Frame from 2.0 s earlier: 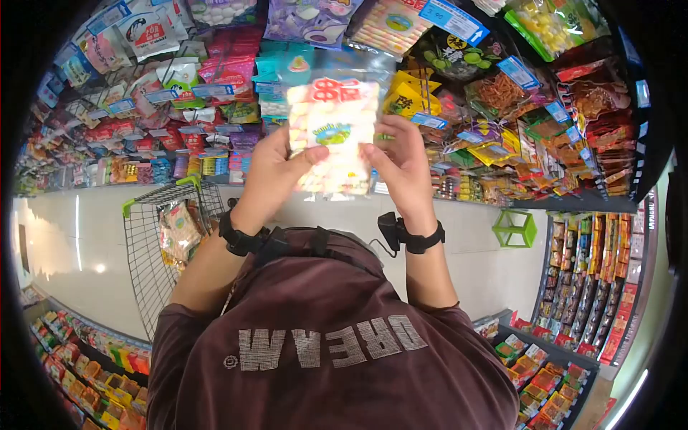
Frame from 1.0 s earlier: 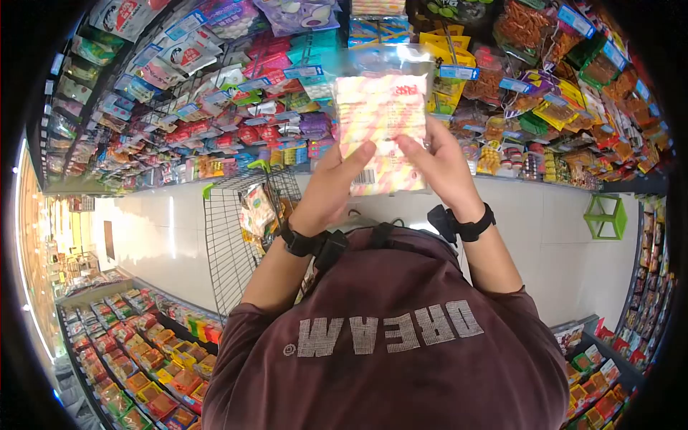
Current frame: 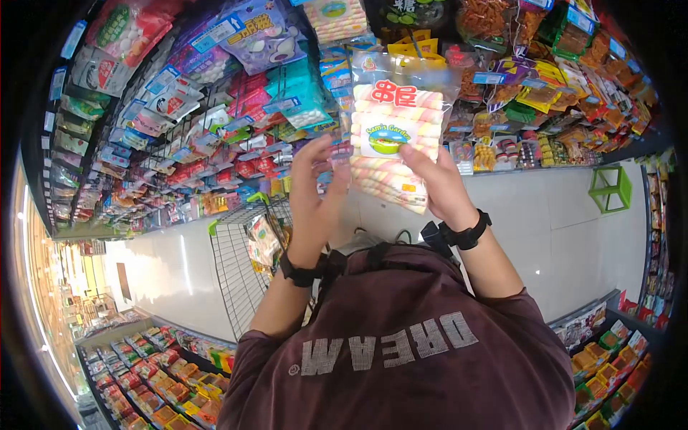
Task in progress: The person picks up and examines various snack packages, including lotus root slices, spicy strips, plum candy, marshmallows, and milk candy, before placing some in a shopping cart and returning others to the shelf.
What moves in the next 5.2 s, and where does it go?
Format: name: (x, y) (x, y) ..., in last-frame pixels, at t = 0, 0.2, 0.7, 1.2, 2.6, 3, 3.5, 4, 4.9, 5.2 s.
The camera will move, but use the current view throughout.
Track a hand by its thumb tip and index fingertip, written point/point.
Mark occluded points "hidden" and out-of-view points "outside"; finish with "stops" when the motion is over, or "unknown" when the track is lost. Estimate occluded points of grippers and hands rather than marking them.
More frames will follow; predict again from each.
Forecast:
clear bag of pastel twisted marshmallows: (398, 138) (389, 148) (311, 188) (212, 260) (246, 241) stops
lavender grape marshmallow bag: (261, 38) (261, 38) (261, 38) (261, 38) (218, 85) (215, 123) (209, 120) (225, 129) (291, 121) (284, 165)
left hand: (345, 170)/(333, 142) (344, 172)/(348, 151) (307, 213)/(306, 201) (217, 269)/(215, 262) (201, 159)/(207, 145) (220, 148)/(225, 131) (210, 160)/(207, 134) (233, 146)/(240, 135) (305, 159)/(302, 145) (306, 195)/(304, 183)
right hand: (404, 148)/(392, 131) (401, 154)/(384, 143) (368, 193)/(359, 179) (354, 110)/(351, 103) (232, 97)/(241, 85) (234, 134)/(247, 116) (226, 136)/(237, 117) (254, 133)/(261, 121) (311, 118)/(307, 118) (312, 163)/(308, 155)

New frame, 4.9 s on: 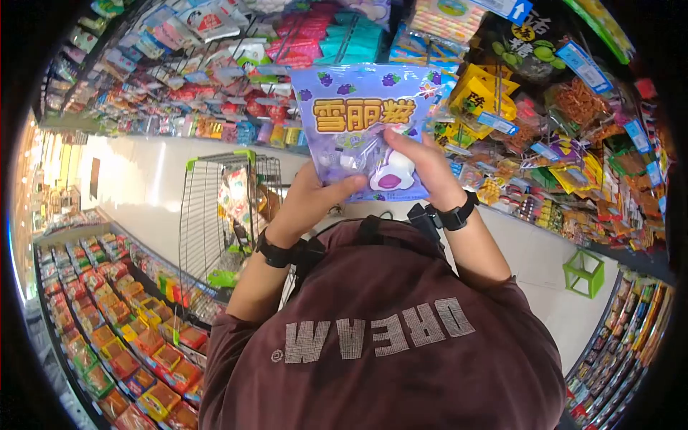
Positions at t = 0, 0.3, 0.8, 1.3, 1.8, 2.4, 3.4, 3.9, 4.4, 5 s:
lavender grape marshmallow bag: (369, 131) (335, 161) (251, 211) (180, 194) (209, 202) (200, 201) stops
lavender grape marshmallow bag: outside outside outside outside (359, 5) (287, 114) (280, 111) (269, 121) (270, 99) (183, 151)
left hand: (358, 174)/(356, 149) (335, 200)/(334, 181) (260, 217)/(259, 211) (185, 213)/(188, 206) (208, 200)/(208, 197) (203, 151)/(218, 129) (190, 160)/(192, 133) (200, 158)/(212, 143) (197, 176)/(195, 142) (167, 172)/(170, 163)
right hand: (387, 131)/(375, 121) (357, 171)/(352, 155) (385, 153)/(377, 140) (361, 11)/outside (339, 5)/outside (263, 134)/(274, 116) (225, 150)/(239, 126) (221, 151)/(234, 128) (216, 136)/(234, 112) (239, 80)/(254, 61)

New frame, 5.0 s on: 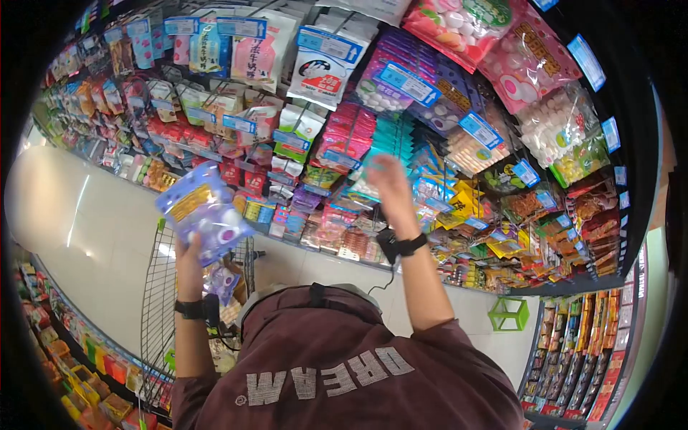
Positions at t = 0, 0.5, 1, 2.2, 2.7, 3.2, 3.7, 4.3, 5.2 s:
lavender grape marshmallow bag: (204, 212) (191, 273) (209, 272) stops
pink and purple blueberry marshmallow bag: (392, 82) (392, 82) (384, 98) (374, 198) (419, 224) (456, 253) (457, 245) (436, 272) (435, 272)
left hand: (198, 235)/(195, 224) (166, 294)/(174, 294) (173, 257)/(178, 251) (366, 233)/(365, 205) (421, 263)/(415, 233) (448, 285)/(445, 265) (456, 299)/(456, 277) (451, 303)/(446, 288) (440, 313)/(439, 287)
right hand: (369, 173)/(376, 158) (393, 105)/(403, 97) (390, 106)/(392, 98) (410, 205)/(390, 194) (439, 255)/(438, 227) (471, 280)/(475, 256) (462, 304)/(476, 276) (468, 296)/(459, 283) (461, 297)/(454, 286)

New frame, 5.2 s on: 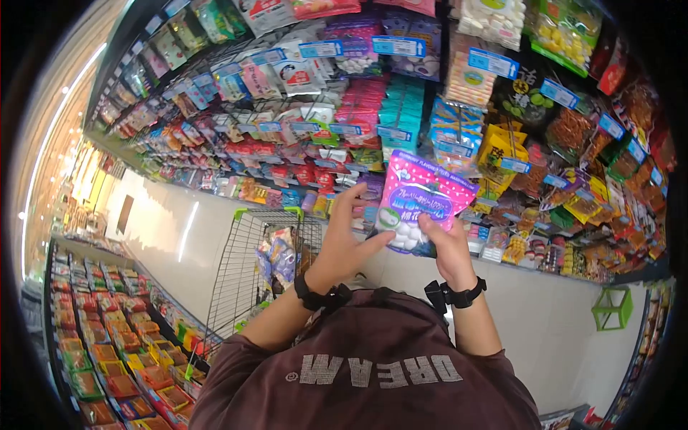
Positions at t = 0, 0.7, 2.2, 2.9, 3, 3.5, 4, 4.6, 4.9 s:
pink and purple blueberry marshmallow bag: (421, 204) (293, 207) (243, 249) stops
pink and purple blueberry marshmallow bag: (358, 49) (358, 49) (345, 63) (324, 104) (313, 124) (313, 151) (344, 154) (351, 158) (357, 152)
left hand: (388, 231)/(375, 197) (288, 217)/(286, 210) (253, 242)/(250, 246) (252, 187)/(256, 183) (254, 169)/(261, 165) (281, 160)/(288, 152) (296, 161)/(303, 160) (302, 168)/(302, 160) (322, 196)/(305, 157)
right hand: (423, 216)/(419, 206) (370, 208)/(370, 193) (336, 63)/(343, 59) (309, 101)/(315, 99) (298, 120)/(304, 117) (291, 155)/(301, 142) (325, 157)/(333, 144) (345, 154)/(347, 143) (336, 159)/(341, 140)

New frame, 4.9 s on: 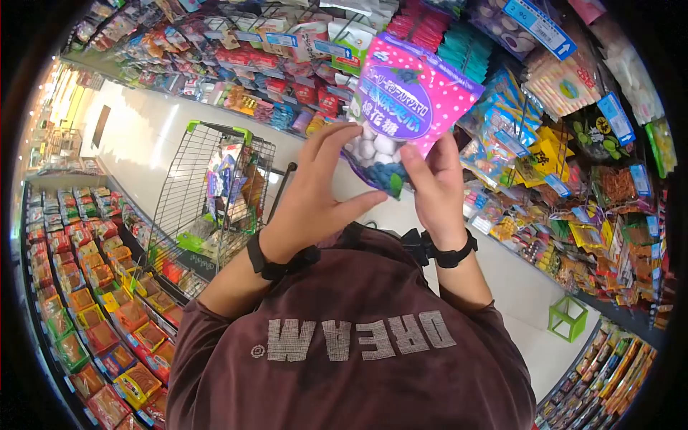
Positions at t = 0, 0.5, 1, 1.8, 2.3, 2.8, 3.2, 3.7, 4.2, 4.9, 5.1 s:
pink and purple blueberry marshmallow bag: (409, 113) (340, 111) (369, 102) (194, 135) (219, 164) stops
White Rabbit milk candy bag: outside outside outside outside outside outside (225, 63) (251, 68) (289, 92) (340, 123) (290, 114)
left hand: (370, 195)/(358, 128) (308, 145)/(311, 123) (251, 130)/(240, 86) (144, 134)/(154, 124) (179, 156)/(182, 154) (172, 96)/(178, 91) (211, 88)/(224, 75) (238, 99)/(251, 80) (292, 132)/(304, 104) (325, 182)/(323, 116) (299, 148)/(303, 116)
right hand: (408, 148)/(419, 116) (363, 145)/(377, 113) (281, 103)/(295, 88) outside outside (261, 8)/outside (224, 76)/(240, 63) (248, 105)/(265, 84) (324, 145)/(326, 124) (337, 167)/(350, 124) (336, 170)/(349, 127)

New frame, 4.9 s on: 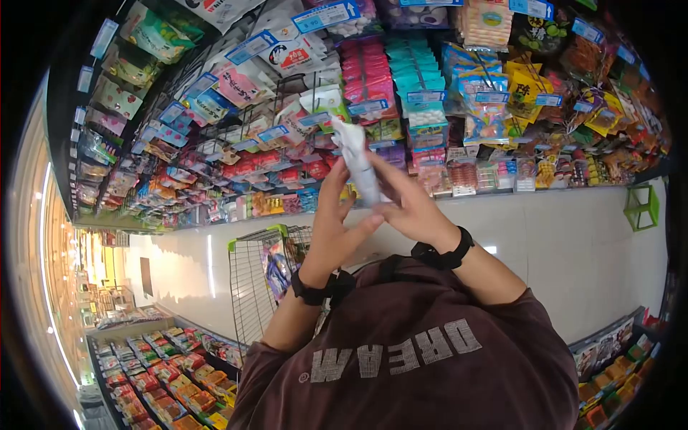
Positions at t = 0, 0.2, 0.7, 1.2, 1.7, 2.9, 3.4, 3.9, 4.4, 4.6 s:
White Rabbit milk candy bag: (357, 163) (318, 178) (319, 193) (276, 194) (225, 198) (251, 253) (237, 250) (219, 245) stops
White Rabbit milk candy bag: (290, 48) (290, 48) (290, 48) (290, 48) (290, 48) (292, 57) (265, 118) (235, 169) (223, 171) (227, 175)
left hand: (372, 213)/(342, 167) (340, 200)/(328, 176) (331, 213)/(327, 192) (282, 204)/(287, 189) (230, 204)/(238, 192) (264, 260)/(263, 258) (222, 208)/(229, 204) (221, 202)/(213, 186) (213, 188)/(222, 178) (211, 189)/(222, 181)
right hand: (375, 197)/(364, 161) (375, 199)/(365, 163) (347, 207)/(338, 192) (297, 199)/(293, 191) (242, 200)/(244, 193) (277, 69)/(284, 61) (243, 132)/(255, 113) (226, 179)/(237, 159) (231, 186)/(231, 174) (226, 189)/(232, 173)

